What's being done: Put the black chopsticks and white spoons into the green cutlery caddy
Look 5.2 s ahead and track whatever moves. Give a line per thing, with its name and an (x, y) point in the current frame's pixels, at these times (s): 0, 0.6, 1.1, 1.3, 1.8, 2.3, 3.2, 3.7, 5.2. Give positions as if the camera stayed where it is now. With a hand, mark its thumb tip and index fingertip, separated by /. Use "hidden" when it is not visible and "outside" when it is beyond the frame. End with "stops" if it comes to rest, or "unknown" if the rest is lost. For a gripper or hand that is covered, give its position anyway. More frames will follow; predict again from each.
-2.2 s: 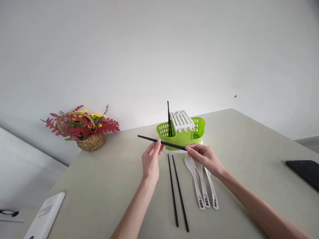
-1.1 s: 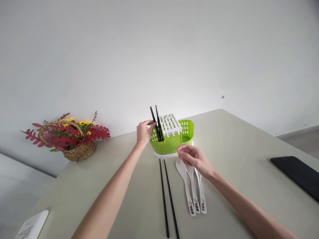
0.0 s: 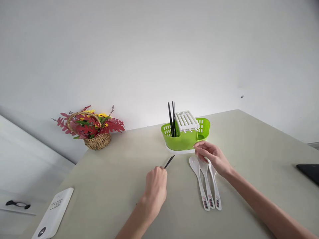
pair of black chopsticks: (163, 169) (166, 150) (166, 149) (166, 149) (166, 149) (166, 149) (163, 117) (173, 118) hidden
white plastic spoon: (215, 186) (215, 186) (215, 186) (215, 186) (215, 186) (215, 186) (215, 186) (215, 186) (194, 134)
left hand: (167, 179)/(164, 182) (162, 145)/(162, 145) (162, 148)/(163, 147) (163, 148)/(163, 148) (164, 149)/(164, 147) (162, 148)/(164, 148) (163, 115)/(160, 117) (171, 116)/(168, 117) (150, 153)/(154, 158)
right hand: (196, 148)/(194, 148) (190, 154)/(188, 155) (190, 150)/(187, 150) (192, 148)/(189, 149) (191, 150)/(188, 150) (190, 151)/(188, 151) (193, 147)/(191, 153) (195, 143)/(192, 150) (209, 114)/(206, 113)

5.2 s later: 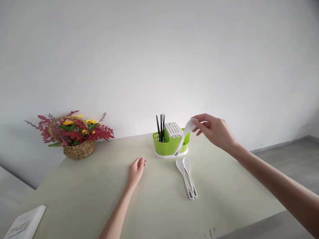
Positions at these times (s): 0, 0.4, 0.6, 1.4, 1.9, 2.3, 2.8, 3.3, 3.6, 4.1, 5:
white plastic spoon: (184, 135) (163, 134) (162, 140) stops
white plastic spoon: (190, 178) (190, 178) (190, 178) (190, 178) (194, 184) (201, 185) (183, 133) (161, 136) (156, 139) stops
right hand: (193, 123)/(190, 123) (172, 132)/(164, 135) (171, 139)/(164, 141) (192, 160)/(181, 161) (196, 169)/(191, 171) (208, 173)/(205, 172) (194, 135)/(191, 132) (168, 136)/(168, 135) (162, 141)/(162, 140) unknown

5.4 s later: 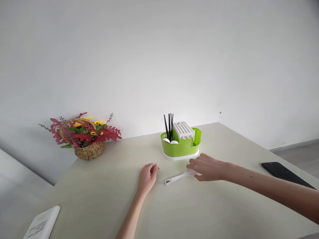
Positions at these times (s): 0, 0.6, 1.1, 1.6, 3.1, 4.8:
white plastic spoon: (181, 176) (168, 168) (169, 166) (165, 125) (187, 127) (187, 127)
left hand: (158, 164)/(160, 171) (168, 172)/(167, 183) (162, 172)/(172, 180) (154, 161)/(160, 169) (157, 162)/(162, 171) (142, 229)/(137, 206)
right hand: (196, 175)/(192, 172) (178, 169)/(171, 162) (172, 160)/(172, 158) (164, 123)/(166, 122) (177, 138)/(174, 129) (194, 194)/(191, 176)

